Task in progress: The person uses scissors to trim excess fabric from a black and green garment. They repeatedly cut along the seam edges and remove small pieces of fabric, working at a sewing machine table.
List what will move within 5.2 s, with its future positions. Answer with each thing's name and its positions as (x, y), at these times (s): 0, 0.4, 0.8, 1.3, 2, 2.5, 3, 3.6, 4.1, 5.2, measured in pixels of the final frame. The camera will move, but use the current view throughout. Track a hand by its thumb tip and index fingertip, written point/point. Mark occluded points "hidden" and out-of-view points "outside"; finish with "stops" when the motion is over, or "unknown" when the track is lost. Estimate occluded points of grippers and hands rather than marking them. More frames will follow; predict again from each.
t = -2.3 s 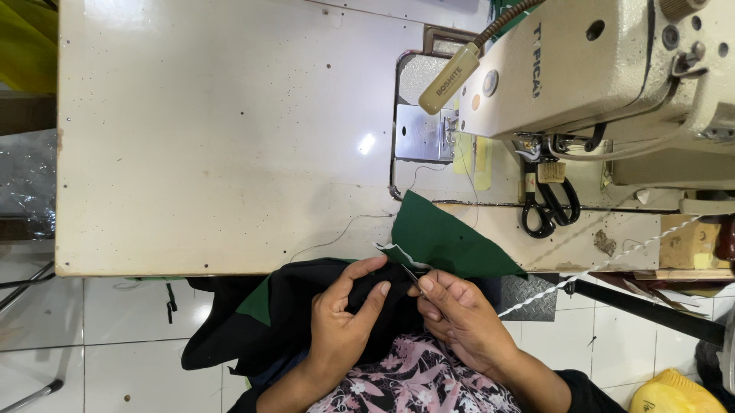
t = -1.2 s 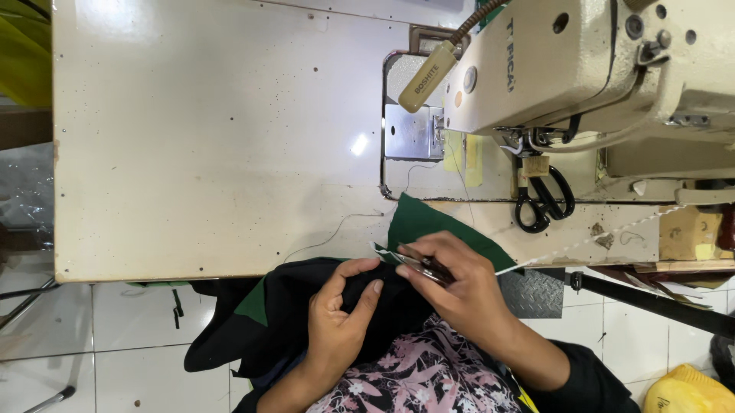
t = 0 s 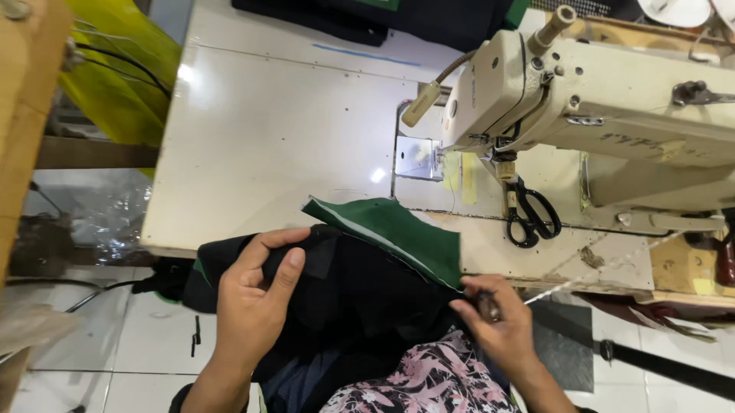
black and green garment: (345, 293) (262, 340) (307, 330) (339, 270) (372, 242) (385, 359) (376, 329) (363, 259) (357, 256) (358, 274)
small metal thread snips: (488, 305) (386, 242) (402, 310) (551, 214) (519, 223) (542, 408) (545, 388) (480, 244) (414, 278) (397, 235)
left hand: (297, 253)/(305, 235) outside/(168, 337) (276, 348)/(228, 259) (402, 382)/(372, 316) (394, 191)/(392, 115) outside/(365, 394) (392, 391)/(418, 377) (352, 204)/(345, 188) (350, 199)/(348, 204) (366, 244)/(346, 225)
right hand: (455, 307)/(464, 283) (358, 250)/(361, 220) (360, 347)/(385, 268) (539, 207)/(525, 176) (494, 235)/(492, 221) outside (532, 393)/(518, 404) (448, 229)/(443, 219) (393, 265)/(396, 255) (371, 247)/(390, 228)

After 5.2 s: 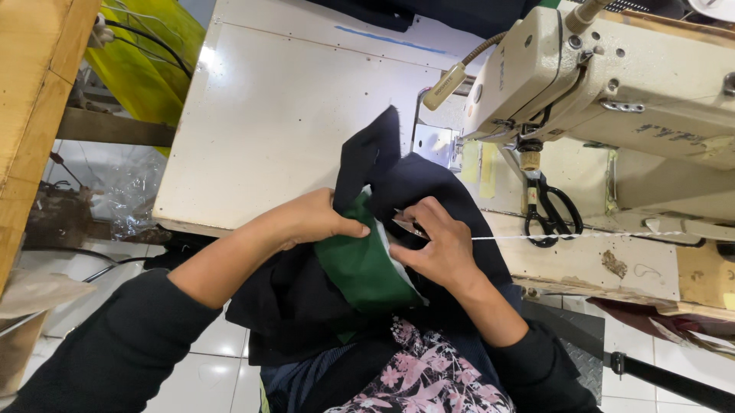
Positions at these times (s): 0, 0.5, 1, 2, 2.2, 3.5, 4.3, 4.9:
black and green garment: (367, 264) (370, 262) (371, 261) (384, 224) (382, 219) (392, 222) (390, 224) (388, 227)
small metal thread snips: (410, 226) (408, 238) (390, 260) (450, 176) (447, 178) (470, 191) (436, 219) (434, 217)
left hand: (377, 233)/(359, 213) (380, 232)/(367, 214) (375, 227)/(373, 215) (392, 177)/(392, 133) (392, 178)/(382, 100) (405, 186)/(425, 175) (405, 190)/(431, 177) (417, 178)/(431, 178)
right hand: (383, 237)/(402, 219) (384, 232)/(392, 230) (380, 227)/(381, 225) (423, 182)/(422, 183) (423, 184)/(421, 185) (460, 194)/(453, 172) (441, 205)/(420, 231) (441, 209)/(425, 235)

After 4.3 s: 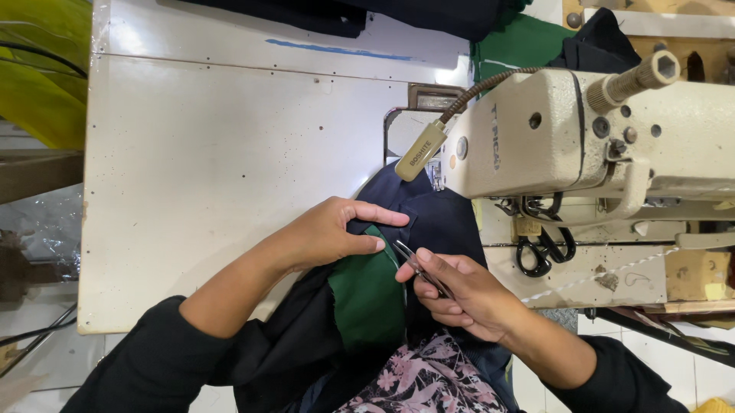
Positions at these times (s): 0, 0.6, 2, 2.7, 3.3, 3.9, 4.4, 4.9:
small metal thread snips: (418, 265) (415, 263) (410, 261) (407, 257) (412, 262) (407, 257) stops
left hand: (380, 244)/(407, 220) (392, 231)/(408, 223) (378, 249)/(409, 224) (377, 249)/(409, 224) (377, 251)/(411, 226) (379, 252)/(412, 225) (377, 253)/(412, 226) (371, 248)/(410, 228)
right hand: (421, 251)/(401, 279) (422, 256)/(407, 281) (420, 259)/(406, 283) (416, 258)/(407, 282) (421, 262)/(411, 288) (417, 258)/(407, 283) (413, 260)/(409, 284) (411, 262)/(408, 284)

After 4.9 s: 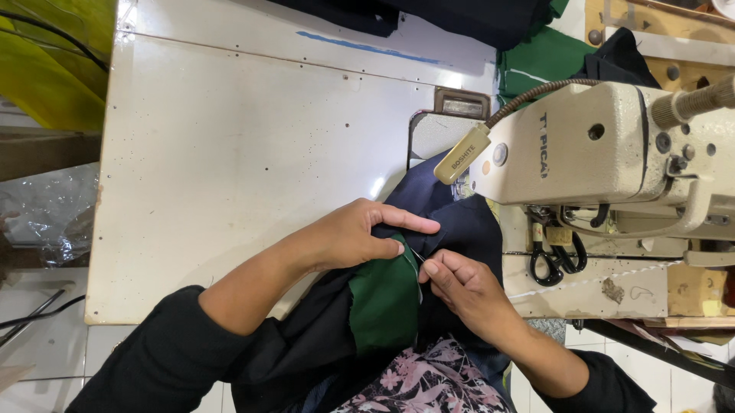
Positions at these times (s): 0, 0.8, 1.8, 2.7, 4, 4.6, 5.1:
small metal thread snips: (423, 259) (424, 259) (406, 301) (409, 315) (421, 246) (418, 253) (415, 257)
left hand: (395, 247)/(435, 229) (398, 249)/(435, 228) (413, 235)/(439, 232) (411, 256)/(437, 225) (399, 262)/(436, 223) stops
right hand: (430, 263)/(424, 285) (434, 258)/(423, 285) (412, 269)/(404, 262) (415, 276)/(401, 271) (435, 261)/(428, 234) (433, 265)/(423, 236) (446, 270)/(422, 244)

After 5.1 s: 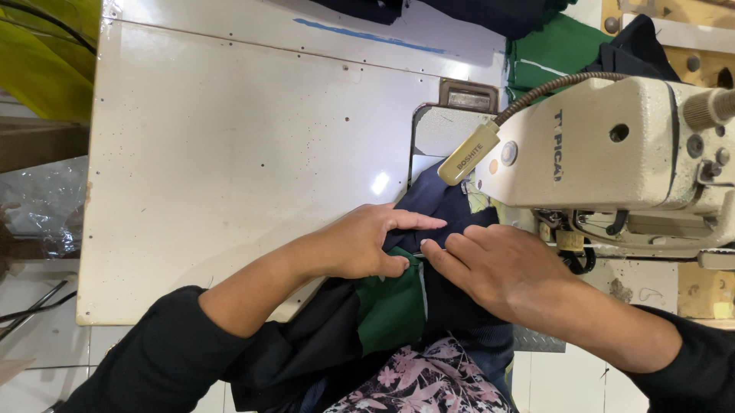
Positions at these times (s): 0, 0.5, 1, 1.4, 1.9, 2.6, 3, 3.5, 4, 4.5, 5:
small metal thread snips: (421, 256) (428, 257) (419, 293) (450, 282) (440, 297) (401, 298) (434, 274) stops
left hand: (402, 265)/(438, 225) (402, 265)/(436, 226) (426, 246)/(448, 224) (408, 255)/(448, 220) (400, 253)/(448, 216) (418, 259)/(449, 223) (410, 264)/(454, 222) (415, 268)/(454, 221) stops
right hand: (454, 270)/(429, 243) (458, 272)/(442, 246) (436, 267)/(416, 259) (434, 288)/(435, 264) (418, 302)/(417, 276) (406, 292)/(415, 285) (450, 278)/(430, 283) (446, 275)/(437, 284) stops

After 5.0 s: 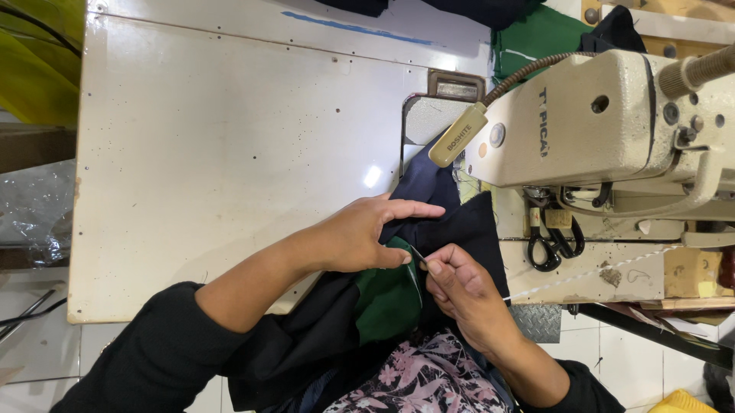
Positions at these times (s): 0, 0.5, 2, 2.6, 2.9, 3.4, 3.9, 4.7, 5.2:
black and green garment: (381, 289) (379, 289) (378, 291) (380, 291) (392, 295) (389, 326) (403, 337) (408, 342) (410, 340)
small metal thread snips: (421, 259) (426, 264) (419, 262) (456, 278) (428, 246) (448, 264) (460, 346) (450, 345) (446, 336)
left hand: (405, 259)/(444, 212) (405, 258)/(442, 211) (403, 261)/(443, 212) (408, 261)/(441, 210) (403, 270)/(422, 212) (403, 290)/(395, 246) (417, 306)/(411, 271) (430, 317)/(421, 270) (432, 318)/(424, 271)
right hand: (433, 262)/(427, 271) (438, 269)/(427, 274) (429, 266)/(424, 272) (439, 279)/(450, 249) (416, 242)/(432, 236) (427, 265)/(429, 250) (475, 345)/(434, 349) (460, 343)/(433, 359) (453, 325)/(425, 341)

